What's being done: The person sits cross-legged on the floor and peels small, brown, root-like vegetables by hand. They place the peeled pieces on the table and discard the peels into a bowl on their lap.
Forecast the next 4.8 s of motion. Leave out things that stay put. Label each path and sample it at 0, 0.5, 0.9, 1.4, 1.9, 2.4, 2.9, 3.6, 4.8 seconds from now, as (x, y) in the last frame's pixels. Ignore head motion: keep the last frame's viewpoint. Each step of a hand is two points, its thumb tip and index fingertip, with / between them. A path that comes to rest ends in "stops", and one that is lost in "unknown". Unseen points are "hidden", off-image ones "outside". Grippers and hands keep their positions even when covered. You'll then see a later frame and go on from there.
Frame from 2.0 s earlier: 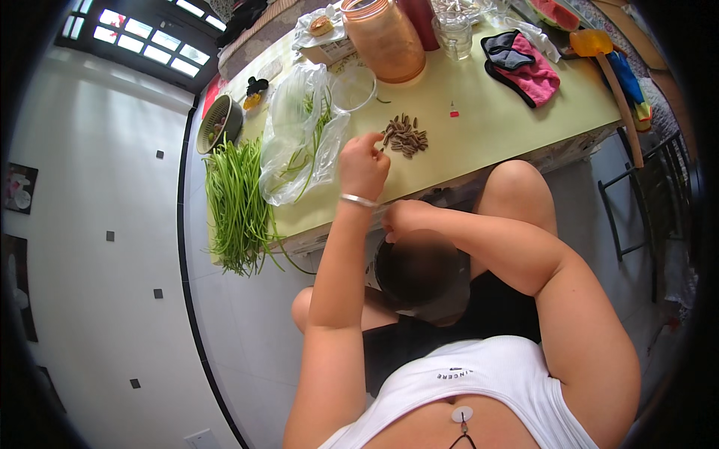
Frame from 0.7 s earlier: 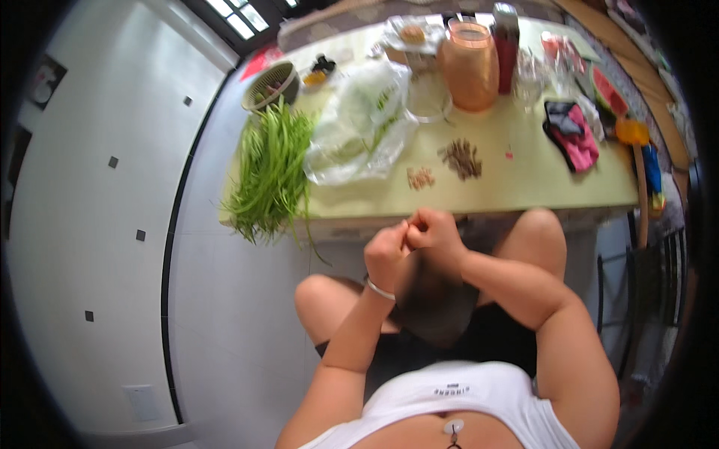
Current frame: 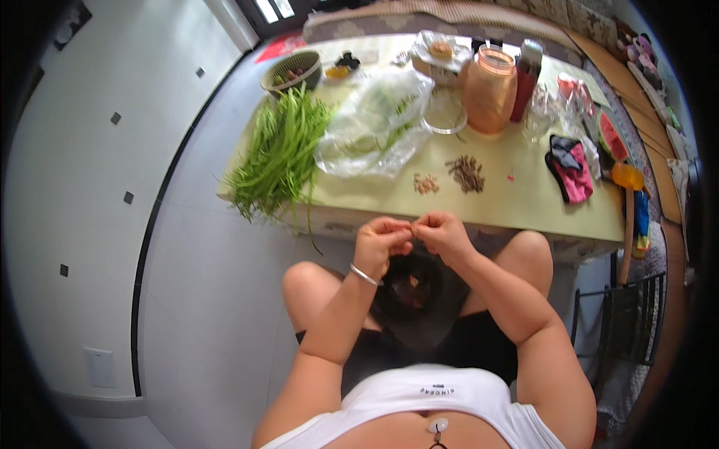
left hand: (405, 232)/(404, 226) (407, 236)/(406, 233) (391, 229)/(392, 227) (440, 183)/(443, 177) (457, 179)/(459, 179) (415, 220)/(417, 213) (406, 229)/(409, 220) (406, 231)/(408, 221) (401, 232)/(399, 229)
right hand: (413, 228)/(413, 232) (412, 237)/(414, 238) (412, 257)/(411, 256) (413, 264)/(411, 262) (409, 256)/(409, 253) (418, 219)/(415, 221) (411, 225)/(410, 227) (415, 227)/(413, 230) (414, 263)/(413, 261)

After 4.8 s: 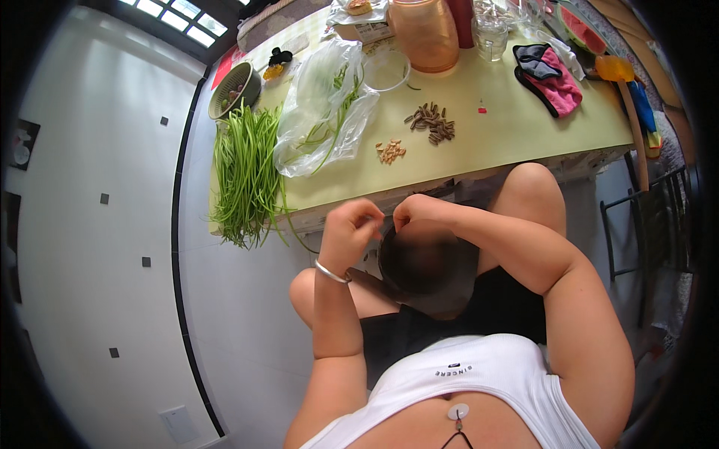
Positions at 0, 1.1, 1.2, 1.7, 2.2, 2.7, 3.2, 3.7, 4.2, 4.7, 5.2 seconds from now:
sunflower seed: hidden hidden hidden (392, 168) (389, 190) (392, 200) (390, 201) (392, 206) (390, 234) (391, 213) (390, 192)
left hand: (377, 212)/(374, 210) (420, 138)/(420, 135) (419, 138)/(419, 134) (389, 161)/(388, 156) (387, 197)/(385, 187) (391, 203)/(388, 193) (389, 205)/(386, 198) (389, 208)/(388, 205) (376, 212)/(376, 205) (386, 225)/(387, 227) (384, 221)/(388, 221)
right hand: (405, 238)/(404, 235) (395, 222)/(403, 220) (396, 220)/(404, 218) (396, 175)/(397, 181) (391, 192)/(390, 193) (394, 198)/(397, 199) (394, 200)/(395, 201) (394, 204)/(399, 206) (398, 226)/(398, 223) (401, 239)/(395, 233) (393, 192)/(396, 195)

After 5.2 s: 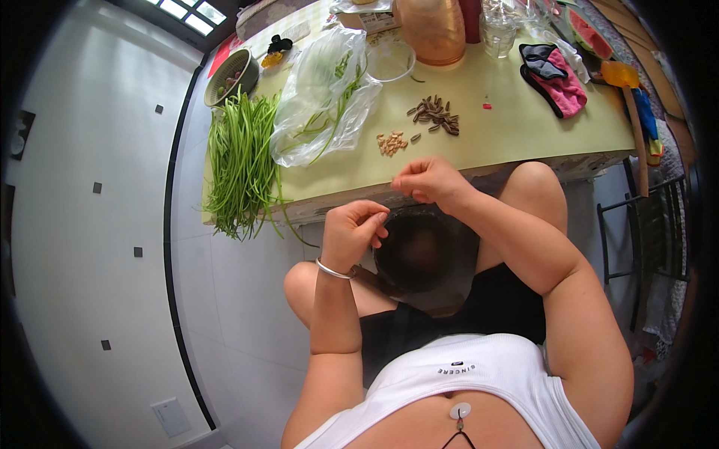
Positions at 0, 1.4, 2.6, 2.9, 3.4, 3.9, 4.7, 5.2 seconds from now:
sunflower seed: (416, 138) (398, 172) (386, 202) (386, 203) hidden hidden hidden hidden
left hand: (385, 214)/(388, 214) (392, 179)/(393, 169) (386, 207)/(381, 196) (382, 206)/(379, 199) (387, 233)/(391, 231) (378, 160)/(376, 158) (394, 148)/(394, 137) (382, 200)/(380, 188)
right hand: (395, 185)/(398, 187) (400, 175)/(400, 178) (388, 199)/(391, 201) (388, 200)/(390, 202) (407, 225)/(404, 225) (401, 227)/(401, 227) (394, 206)/(392, 207) (385, 195)/(388, 197)

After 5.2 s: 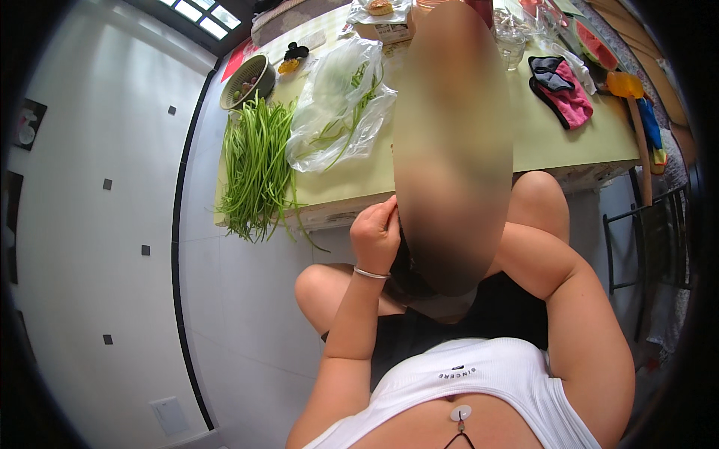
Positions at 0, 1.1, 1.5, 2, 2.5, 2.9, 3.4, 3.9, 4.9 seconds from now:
left hand: (394, 207)/(393, 196) (398, 217)/(395, 208) (401, 217)/(398, 209) (400, 217)/(400, 212) (396, 220)/(398, 220) (401, 227)/(405, 224) (422, 203)/(424, 196) (452, 143)/(455, 141) (395, 206)/(395, 196)
right hand: (398, 203)/(400, 205) (403, 210)/(404, 213) (405, 213)/(408, 214) (407, 213)/(408, 215) (406, 226)/(408, 224) (414, 166)/(415, 171) (458, 118)/(449, 121) (485, 104)/(478, 105) (399, 201)/(400, 203)

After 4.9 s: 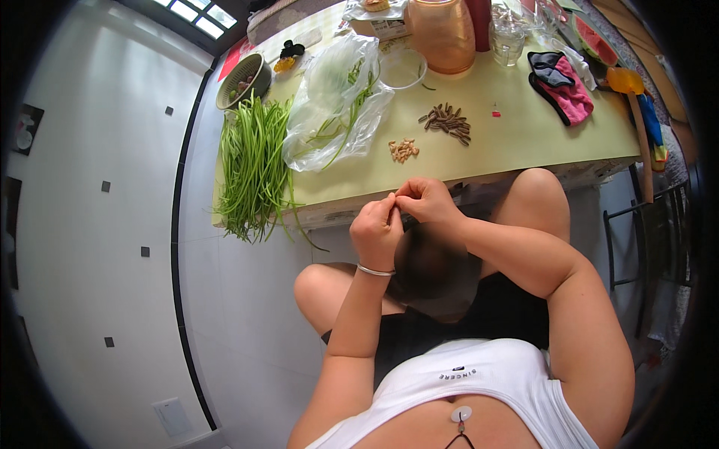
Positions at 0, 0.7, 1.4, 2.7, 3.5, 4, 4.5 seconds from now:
sunflower seed: hidden hidden hidden (423, 122) (391, 195) (391, 202) (390, 203)
left hand: (393, 205)/(393, 195) (394, 209)/(395, 202) (394, 213)/(390, 204) (419, 126)/(415, 123) (387, 204)/(388, 193) stops
right hand: (397, 200)/(398, 201) (396, 205)/(399, 207) (400, 207)/(402, 209) (410, 232)/(409, 230) (393, 198)/(392, 198) (394, 205)/(392, 205) (393, 201)/(395, 204)

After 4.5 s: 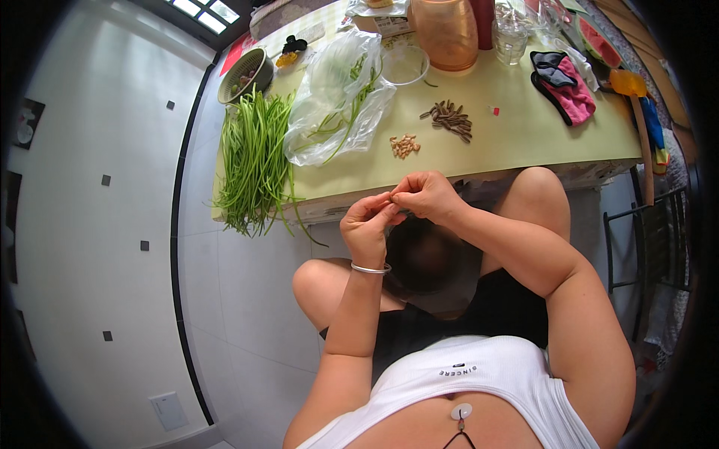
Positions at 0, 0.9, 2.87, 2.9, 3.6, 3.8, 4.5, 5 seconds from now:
sunflower seed: hidden hidden (398, 198) (397, 198) (401, 199) (398, 203) (407, 224) hidden
left hand: (392, 203)/(387, 193) (386, 219)/(386, 217) (396, 202)/(394, 195) (396, 202)/(394, 195) (402, 205)/(399, 198) (395, 206)/(392, 200) (395, 217)/(396, 214) (403, 144)/(402, 140)
right hand: (394, 196)/(396, 199) (402, 226)/(403, 225) (399, 198)/(400, 199) (399, 199)/(400, 200) (401, 200)/(405, 203) (402, 201)/(404, 203) (416, 225)/(413, 222) (415, 240)/(413, 236)

